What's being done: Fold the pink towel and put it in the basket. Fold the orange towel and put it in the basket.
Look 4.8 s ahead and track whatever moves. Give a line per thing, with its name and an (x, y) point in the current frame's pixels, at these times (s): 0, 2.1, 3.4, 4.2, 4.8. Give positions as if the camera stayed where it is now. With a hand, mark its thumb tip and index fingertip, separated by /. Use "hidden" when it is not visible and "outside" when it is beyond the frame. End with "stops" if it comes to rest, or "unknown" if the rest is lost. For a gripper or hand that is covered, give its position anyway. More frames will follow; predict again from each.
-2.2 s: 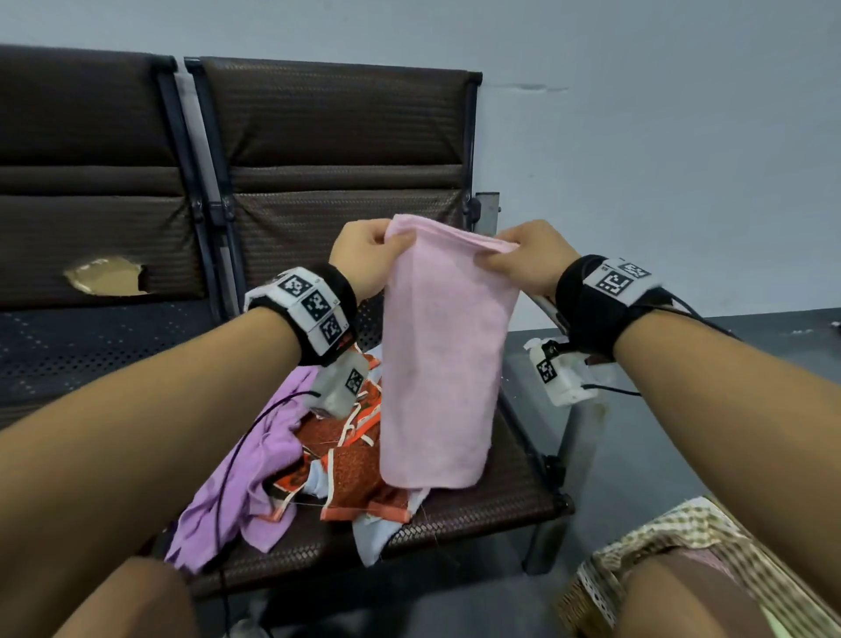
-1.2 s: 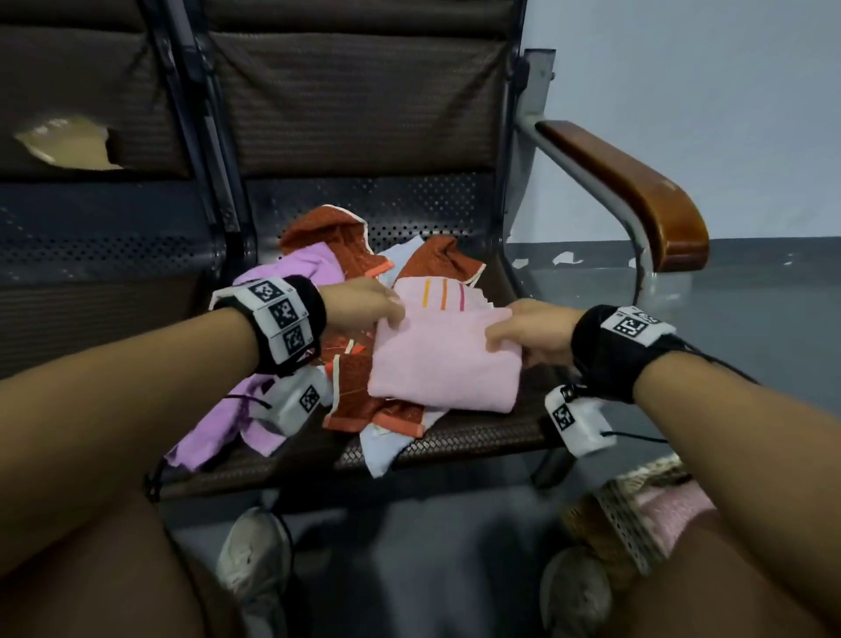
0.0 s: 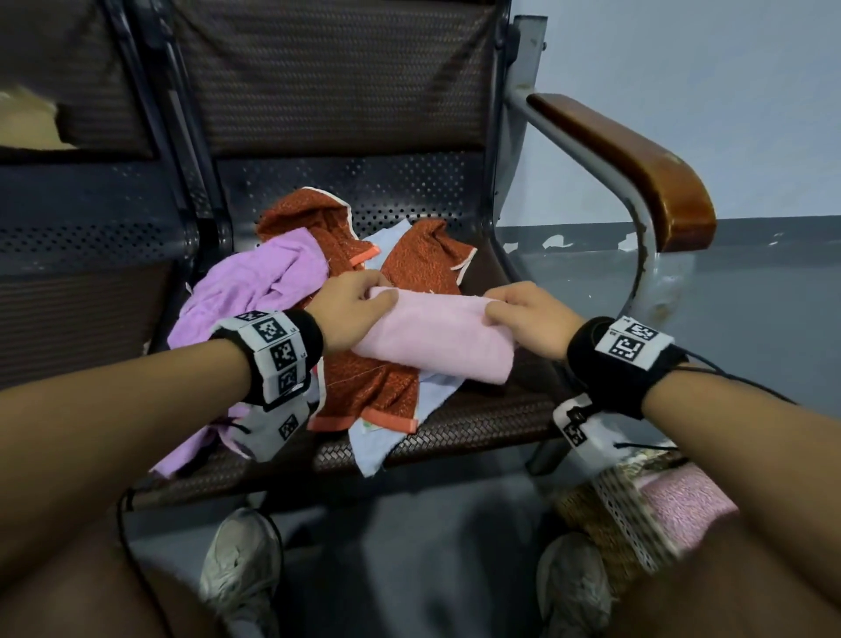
pink towel: (438, 334) (730, 505) (683, 512) stops
orange towel with white trim: (388, 375) (388, 375) (400, 315) (411, 334) (426, 346)
left hand: (394, 292)/(391, 302) (677, 486)/(656, 469) (388, 327)/(389, 336) (395, 311)/(373, 287) (429, 276)/(415, 282)
right hand: (482, 310)/(493, 326) (722, 486)/(722, 499) (435, 349)/(421, 308) (495, 206)/(484, 236) (445, 310)/(455, 271)

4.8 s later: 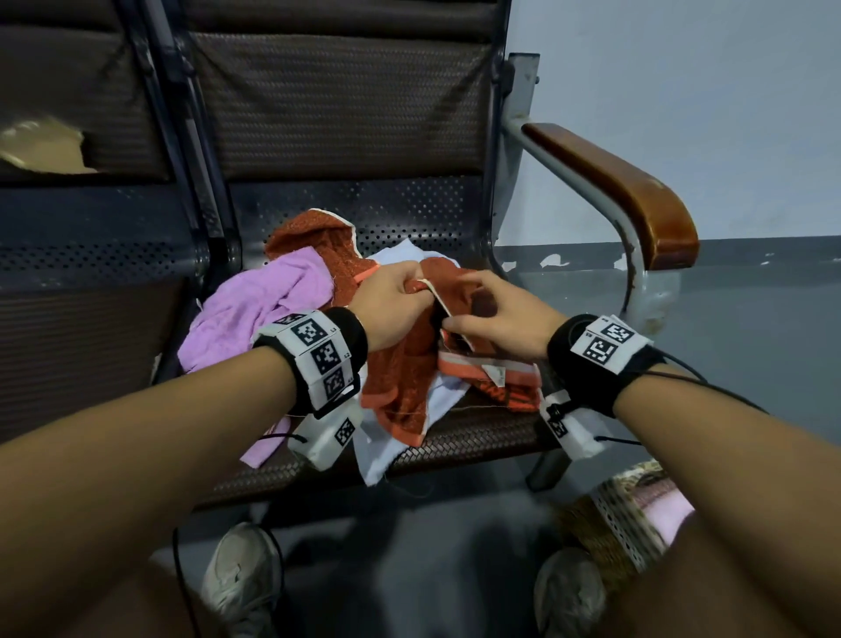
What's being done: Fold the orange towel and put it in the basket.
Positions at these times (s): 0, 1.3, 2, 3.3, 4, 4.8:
orange towel with white trim: (427, 353) (418, 318) (419, 300) (429, 280) (422, 206) (450, 237)
left hand: (429, 291)/(417, 297) (389, 226)/(394, 219) (348, 225)/(360, 211) (329, 233)/(329, 219) (297, 12)/(279, 10) (367, 45)/(369, 91)
right hand: (445, 324)/(454, 288) (457, 287)/(427, 266) (473, 231)/(451, 240) (531, 227)/(526, 258) (641, 106)/(605, 111) (518, 86)/(513, 116)

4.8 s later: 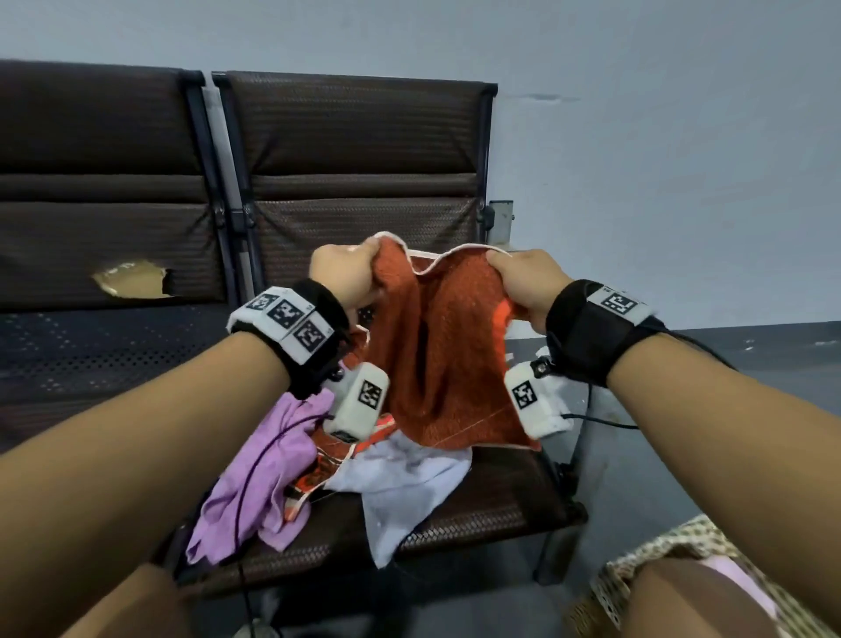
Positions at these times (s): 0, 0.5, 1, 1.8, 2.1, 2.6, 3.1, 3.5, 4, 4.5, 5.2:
orange towel with white trim: (444, 349) (435, 389) (444, 360) (437, 460) (430, 422) (436, 416) (437, 426) (449, 449) (458, 446) (508, 427) (670, 426)
left hand: (382, 237)/(383, 260) (408, 296)/(417, 277) (425, 273)/(424, 261) (386, 476)/(400, 474) (392, 405)/(396, 402) (423, 429)/(416, 403) (411, 455)/(410, 418) (416, 424)/(393, 436) (441, 407)/(412, 423) (487, 360)/(474, 374) (658, 464)/(644, 445)
right hand: (483, 255)/(481, 272) (463, 308)/(453, 309) (509, 284)/(507, 291) (488, 471)/(480, 472) (467, 407)/(463, 403) (456, 402)/(458, 379) (471, 424)/(466, 430) (479, 427)/(489, 440) (489, 437)/(493, 437) (499, 398)/(490, 403) (679, 383)/(659, 386)

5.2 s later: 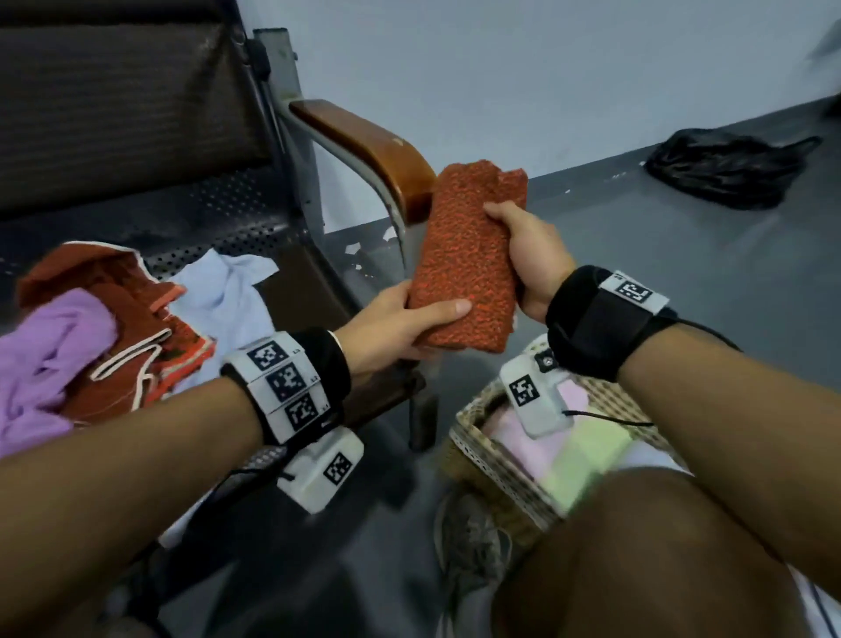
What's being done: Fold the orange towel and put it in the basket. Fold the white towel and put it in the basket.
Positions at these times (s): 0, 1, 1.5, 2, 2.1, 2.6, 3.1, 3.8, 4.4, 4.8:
orange towel with white trim: (467, 257) (578, 458) (576, 443) hidden hidden hidden hidden hidden hidden hidden
white towel: (221, 305) (221, 305) (221, 305) (221, 305) (221, 305) (214, 384) (227, 346) (255, 351) (256, 345) (240, 367)
left hand: (467, 306)/(458, 290) (563, 473)/(532, 456) (527, 362)/(522, 369) (215, 340)/(215, 341) (172, 380)/(165, 371) (222, 392)/(192, 346) (178, 281)/(203, 297) (179, 286)/(177, 299) (225, 310)/(183, 282) (188, 270)/(167, 318)
right hand: (481, 211)/(466, 221) (591, 435)/(584, 445) (545, 340)/(550, 358) (224, 324)/(237, 337) (192, 347)/(211, 353) (191, 346)/(201, 357) (241, 317)/(226, 323) (279, 298)/(284, 293) (249, 225)/(271, 257) (180, 320)/(246, 315)

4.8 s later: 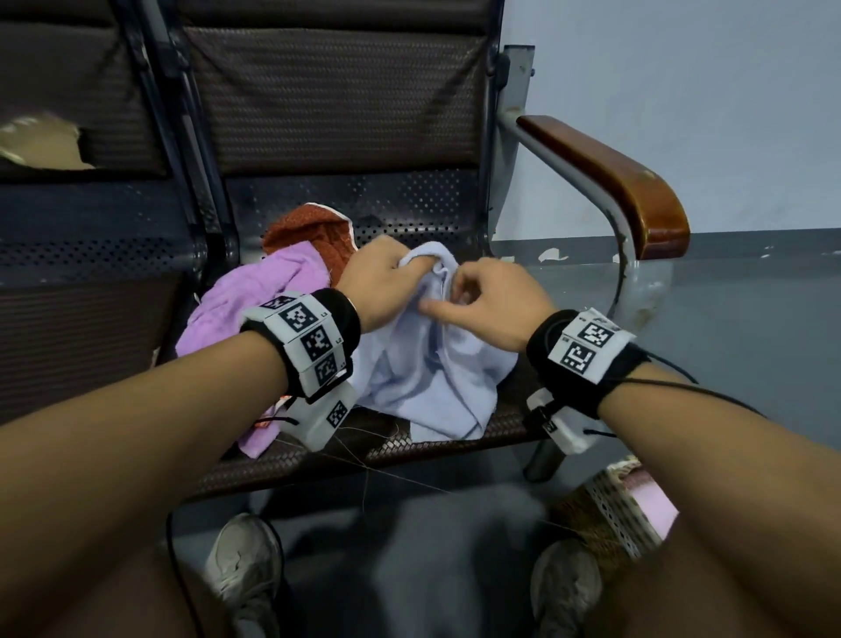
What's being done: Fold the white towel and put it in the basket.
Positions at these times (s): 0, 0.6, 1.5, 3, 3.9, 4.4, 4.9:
white towel: (427, 349) (422, 328) (406, 326) (404, 314) (429, 262) (442, 240) (445, 249)
left hand: (432, 255)/(402, 290) (423, 242)/(391, 265) (370, 248)/(376, 233) (319, 266)/(326, 265) (326, 108)/(322, 119) (408, 62)/(418, 117) (419, 163)/(446, 149)
right hand: (421, 297)/(463, 306) (489, 228)/(488, 256) (457, 288)/(421, 300) (488, 280)/(526, 295) (562, 122)/(565, 157) (486, 103)/(477, 130) (490, 153)/(453, 153)

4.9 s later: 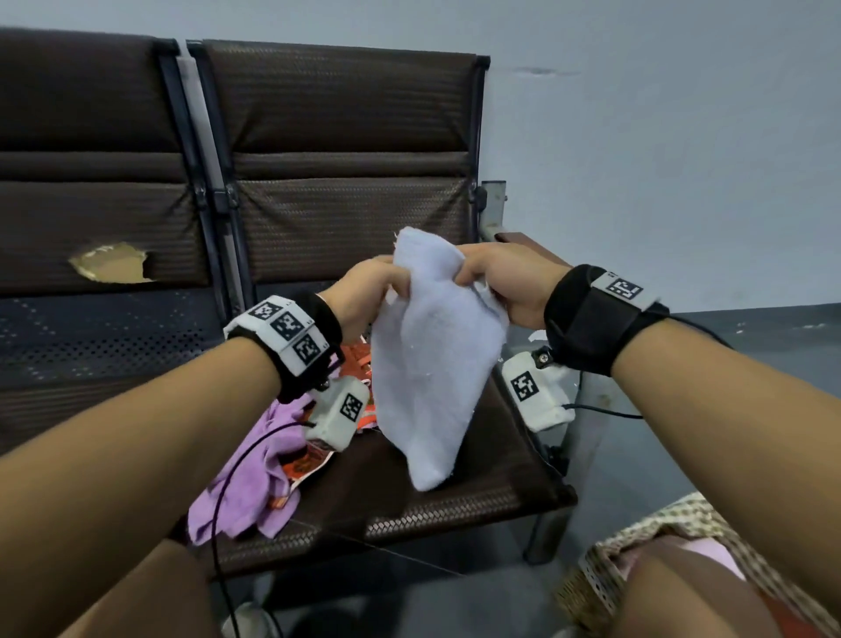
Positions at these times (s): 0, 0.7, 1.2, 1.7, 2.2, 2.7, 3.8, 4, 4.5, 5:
white towel: (434, 355) (442, 291) (426, 436) (426, 418) (426, 413) (439, 435) (818, 545) outside outside outside
left hand: (412, 298)/(432, 282) (406, 281)/(392, 268) (382, 455)/(392, 451) (389, 402)/(382, 395) (388, 449)/(400, 421) (399, 411)/(390, 420) (764, 562)/(760, 552) outside outside (735, 549)/(736, 558)
right hand: (462, 291)/(437, 287) (491, 257)/(481, 270) (467, 434)/(462, 439) (455, 381)/(463, 366) (465, 433)/(453, 424) (479, 414)/(496, 432) (825, 503)/(810, 507) outside outside (739, 539)/(736, 562)

